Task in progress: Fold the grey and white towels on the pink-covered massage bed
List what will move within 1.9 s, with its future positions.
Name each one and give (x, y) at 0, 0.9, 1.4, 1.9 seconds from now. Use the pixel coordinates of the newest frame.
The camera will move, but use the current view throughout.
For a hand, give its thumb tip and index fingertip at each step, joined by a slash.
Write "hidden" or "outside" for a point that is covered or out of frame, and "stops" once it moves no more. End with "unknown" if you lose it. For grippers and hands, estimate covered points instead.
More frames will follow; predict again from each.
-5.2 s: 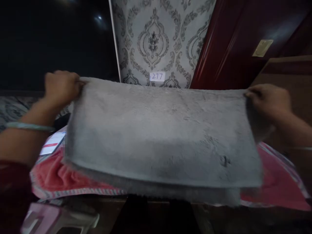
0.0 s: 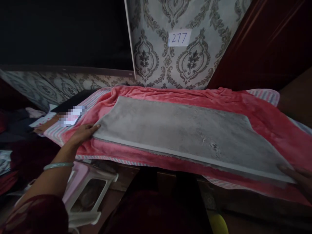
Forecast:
grey towel: (181, 132) (167, 127) (161, 132) (165, 121)
left hand: (104, 127)/(100, 131) (109, 110)/(106, 112) unknown

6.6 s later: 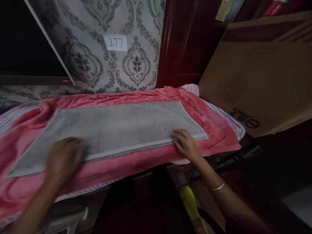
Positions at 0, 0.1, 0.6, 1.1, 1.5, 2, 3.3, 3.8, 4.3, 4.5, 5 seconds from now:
left hand: (97, 148)/(97, 143) (119, 149)/(121, 143) (122, 151)/(126, 152) (140, 131)/(143, 122) (145, 132)/(147, 124) (144, 133)/(147, 124) (137, 136)/(137, 130) (63, 149)/(55, 142) (86, 127)/(85, 120) (79, 121)/(76, 117) (92, 117)/(91, 115)
right hand: (176, 140)/(172, 137) (165, 144)/(161, 141) (165, 142)/(160, 143) (170, 123)/(170, 115) (178, 121)/(176, 118) (177, 101)/(177, 103) unknown

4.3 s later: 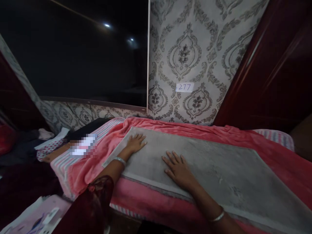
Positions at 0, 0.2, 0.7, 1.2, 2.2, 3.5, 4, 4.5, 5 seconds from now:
left hand: (146, 143)/(146, 137) (142, 136)/(141, 132) (152, 135)/(150, 133) (159, 139)/(158, 134) (158, 140)/(157, 134) (136, 135)/(133, 131) (131, 132)/(128, 131) (133, 131)/(129, 130) (146, 138)/(143, 132)
right hand: (164, 171)/(162, 158) (164, 170)/(162, 158) (163, 169)/(162, 157) (194, 145)/(195, 139) (247, 153)/(251, 150) (203, 151)/(203, 145) (203, 151)/(203, 145) (202, 149)/(203, 144) (201, 147)/(203, 142)

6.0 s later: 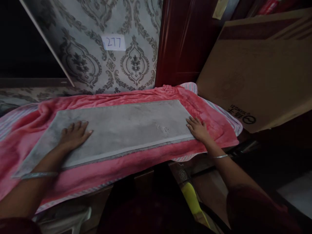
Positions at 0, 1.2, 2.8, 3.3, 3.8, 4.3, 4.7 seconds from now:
left hand: (91, 130)/(87, 123) (99, 156)/(103, 156) (47, 164)/(42, 162) (30, 163)/(28, 167) (49, 137)/(45, 142) (44, 132)/(46, 137) (50, 130)/(46, 133)
right hand: (187, 125)/(186, 120) (174, 140)/(171, 139) unknown

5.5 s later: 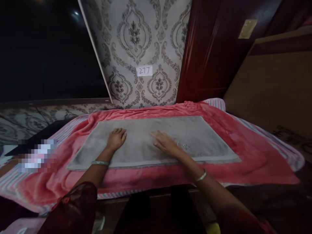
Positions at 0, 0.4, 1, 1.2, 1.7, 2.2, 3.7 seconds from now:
left hand: (125, 135)/(126, 131) (128, 135)/(127, 130) (167, 142)/(169, 134) (167, 143)/(169, 136) (180, 146)/(181, 141) (178, 141)/(176, 140) (176, 141)/(180, 143)
right hand: (152, 146)/(149, 137) (162, 174)/(156, 159) (188, 143)/(190, 135) (192, 150)/(192, 141) stops

